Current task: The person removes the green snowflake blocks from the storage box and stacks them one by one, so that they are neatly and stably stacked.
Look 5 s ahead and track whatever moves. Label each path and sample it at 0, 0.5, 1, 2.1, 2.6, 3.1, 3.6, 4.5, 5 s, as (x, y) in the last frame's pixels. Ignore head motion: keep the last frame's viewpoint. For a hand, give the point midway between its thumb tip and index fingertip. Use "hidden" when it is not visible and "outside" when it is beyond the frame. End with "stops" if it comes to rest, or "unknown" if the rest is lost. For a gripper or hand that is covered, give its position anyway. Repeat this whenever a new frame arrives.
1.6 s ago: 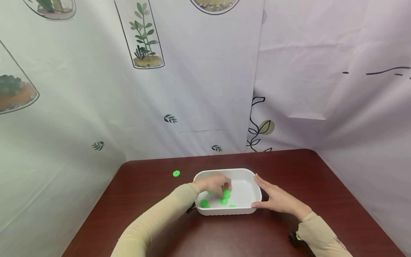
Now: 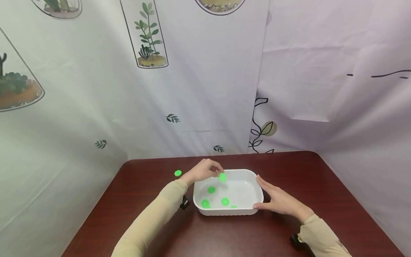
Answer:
green snowflake block: (222, 177) (204, 159) (182, 157) (177, 171) stops
left hand: (219, 176) (199, 159) (176, 156) (170, 169) (171, 170) (174, 172) (176, 174) (175, 174) (176, 154)

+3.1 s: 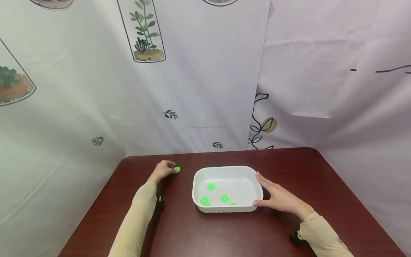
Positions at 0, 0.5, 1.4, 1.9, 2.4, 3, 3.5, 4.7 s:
left hand: (172, 170) (174, 172) (174, 171) (174, 152) (188, 141) (216, 171) (226, 188) (228, 203)

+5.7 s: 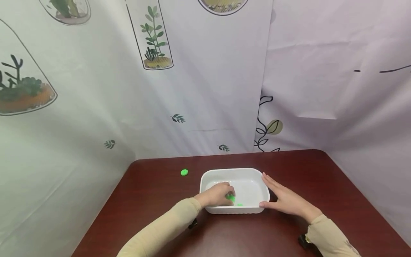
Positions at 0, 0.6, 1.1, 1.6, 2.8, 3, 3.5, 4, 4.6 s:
green snowflake block: (231, 198) (231, 200) (228, 197) (224, 187) (181, 157) (180, 158) (182, 165) (185, 169) (185, 170)
left hand: (232, 204) (230, 205) (227, 202) (223, 191) (179, 158) (178, 159) (180, 164) (181, 167) (182, 169)

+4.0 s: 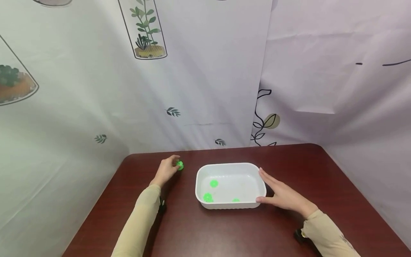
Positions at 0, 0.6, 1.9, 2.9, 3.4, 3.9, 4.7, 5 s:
green snowflake block: (207, 196) (207, 196) (207, 196) (207, 196) hidden hidden (221, 187) (222, 187)
left hand: (176, 163) (177, 165) (188, 154) (212, 186) (210, 199) (211, 200) (220, 189) (220, 191)

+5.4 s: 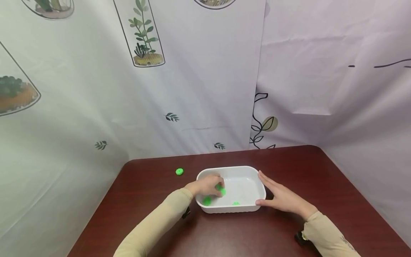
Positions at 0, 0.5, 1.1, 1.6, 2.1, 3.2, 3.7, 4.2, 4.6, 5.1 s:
green snowflake block: (222, 191) (223, 192) (224, 191) (227, 193) (226, 196) (226, 197) (223, 200) (219, 184) (198, 163) (180, 159)
left hand: (220, 195) (220, 197) (220, 197) (226, 198) (224, 199) (223, 201) (221, 204) (215, 185) (195, 166) (177, 161)

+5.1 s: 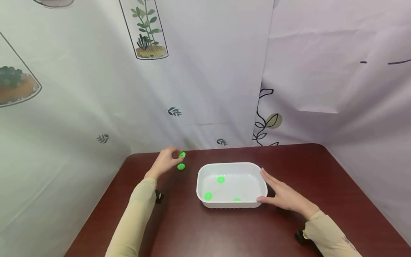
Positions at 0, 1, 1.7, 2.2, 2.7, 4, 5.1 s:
green snowflake block: (182, 155) (182, 166) stops
green snowflake block: (208, 196) (208, 196) (208, 196) (208, 196) (208, 196) (209, 197) (219, 181)
left hand: (179, 157) (178, 168) (178, 168) (182, 158) (196, 162) (204, 199) (219, 185)

